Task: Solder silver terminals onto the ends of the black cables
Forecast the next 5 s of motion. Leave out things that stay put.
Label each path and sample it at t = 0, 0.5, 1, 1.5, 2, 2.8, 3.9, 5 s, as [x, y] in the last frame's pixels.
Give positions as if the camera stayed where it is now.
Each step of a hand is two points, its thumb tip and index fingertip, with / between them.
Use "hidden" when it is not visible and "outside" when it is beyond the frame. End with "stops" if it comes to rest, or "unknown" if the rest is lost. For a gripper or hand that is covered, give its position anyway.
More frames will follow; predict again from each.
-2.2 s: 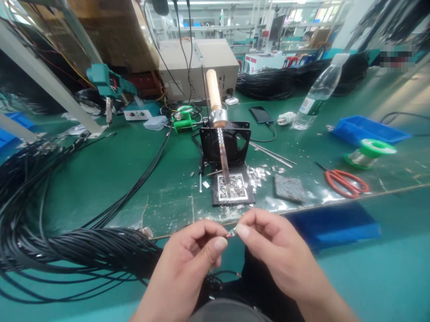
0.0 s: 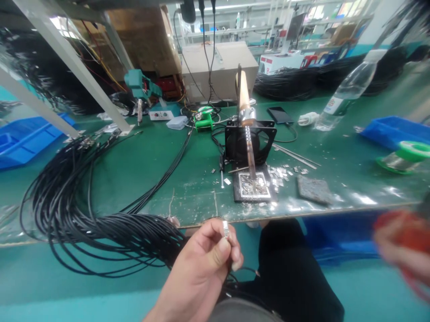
black cable with silver terminal: [226, 230] [232, 233] [237, 233] [238, 233] [240, 233] [240, 234] [242, 235] [267, 242]
orange-handled scissors: hidden [251, 276] [254, 274] [254, 274] [255, 274] [255, 273] [258, 276] [393, 189]
left hand: [232, 238]/[229, 238] [243, 240]/[234, 245] [246, 237]/[237, 245] [246, 237]/[238, 246] [249, 237]/[238, 245] [249, 239]/[240, 245] [249, 240]/[240, 246] [262, 240]/[262, 256]

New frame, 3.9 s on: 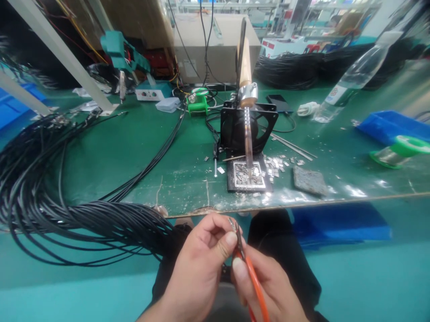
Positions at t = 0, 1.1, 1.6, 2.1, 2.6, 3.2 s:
black cable with silver terminal: [234, 226] [260, 234] [262, 238] [262, 235] [261, 231] [260, 228]
orange-handled scissors: [248, 268] [382, 182] stops
left hand: [241, 232]/[231, 238] [255, 233]/[253, 248] [264, 233]/[257, 249] [264, 231]/[258, 246] [263, 228]/[256, 238] [263, 225]/[257, 236]
right hand: [231, 264]/[232, 281] [349, 215]/[337, 212] [268, 227]/[278, 256] [266, 222]/[280, 252] [264, 219]/[281, 248] [262, 216]/[279, 243]

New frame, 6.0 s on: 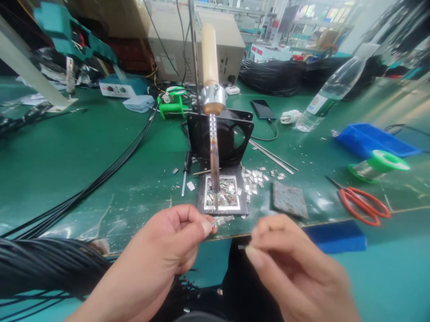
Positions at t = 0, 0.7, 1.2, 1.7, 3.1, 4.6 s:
black cable with silver terminal: [214, 227] [214, 216] [214, 216] [215, 214] [216, 220] [217, 295]
short piece of solder wire: [243, 247] [221, 217] [221, 216] [221, 214] [221, 219] hidden
left hand: [218, 219]/[203, 237] [219, 207]/[202, 222] [217, 206]/[202, 219] [219, 206]/[201, 219] [219, 212]/[202, 226] [209, 301]/[220, 299]
right hand: [248, 243]/[249, 255] [229, 223]/[226, 228] [229, 221]/[225, 227] [229, 220]/[226, 225] [229, 225]/[228, 232] [223, 275]/[240, 310]

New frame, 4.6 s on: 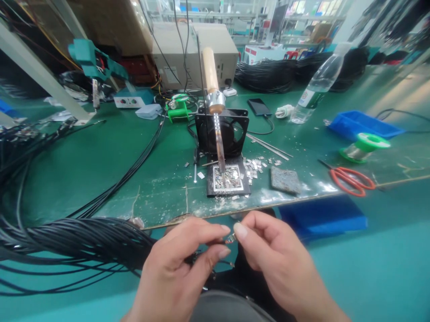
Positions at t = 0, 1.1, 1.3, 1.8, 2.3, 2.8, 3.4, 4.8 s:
black cable with silver terminal: [230, 239] [228, 234] [229, 235] [228, 237] [231, 235] [228, 236] [229, 236] [233, 280]
left hand: [224, 245]/[232, 239] [220, 241]/[226, 242] [220, 241]/[226, 242] [223, 242]/[224, 249] [217, 236]/[232, 245] [212, 240]/[225, 254] [227, 237]/[227, 242] [222, 263]/[227, 294]
right hand: [232, 224]/[247, 250] [228, 219]/[242, 244] [229, 218]/[242, 243] [229, 219]/[241, 244] [228, 219]/[240, 243] [226, 221]/[238, 245] [229, 219]/[236, 244] [235, 272]/[231, 282]

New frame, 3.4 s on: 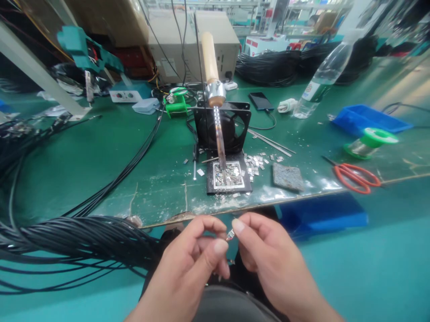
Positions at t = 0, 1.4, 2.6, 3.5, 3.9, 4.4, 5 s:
black cable with silver terminal: [230, 235] [234, 281] [227, 286] [231, 292] [238, 307] [236, 260] [227, 255]
short piece of solder wire: hidden [251, 280] [247, 268] [240, 269] hidden hidden hidden
left hand: [227, 237]/[227, 241] [222, 263]/[228, 296] [222, 265]/[218, 301] [226, 265]/[221, 302] [229, 274]/[229, 313] [226, 265]/[229, 275] [229, 258]/[227, 257]
right hand: [230, 218]/[237, 243] [236, 274]/[232, 283] [237, 273]/[229, 277] [228, 287]/[233, 286] [232, 307]/[241, 271] [242, 250]/[243, 252] [228, 246]/[240, 269]

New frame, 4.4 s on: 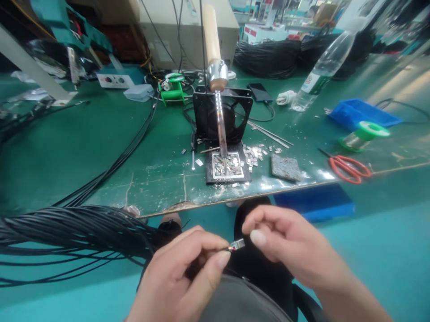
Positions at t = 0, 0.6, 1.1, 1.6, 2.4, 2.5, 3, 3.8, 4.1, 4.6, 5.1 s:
black cable with silver terminal: [235, 245] [227, 240] [229, 239] [228, 239] [229, 239] [229, 238] [232, 237] [230, 235] [228, 232] [228, 231] [227, 203]
short piece of solder wire: hidden hidden hidden hidden hidden hidden hidden [247, 262] [245, 258] [259, 236] hidden
left hand: [226, 250]/[229, 260] [228, 243]/[226, 243] [225, 231]/[226, 245] [226, 225]/[228, 246] [228, 228]/[223, 252] [229, 228]/[222, 255] [228, 228]/[224, 253] [226, 228]/[225, 252] [225, 231]/[228, 250] [221, 230]/[222, 251] [225, 196]/[219, 217]
right hand: [242, 235]/[242, 237] [228, 231]/[239, 253] [228, 228]/[238, 249] [229, 229]/[236, 250] [230, 226]/[240, 247] [230, 226]/[241, 247] [244, 239]/[233, 237] [238, 240]/[232, 244] [237, 238]/[231, 243] [247, 222]/[245, 227] [234, 210]/[229, 206]

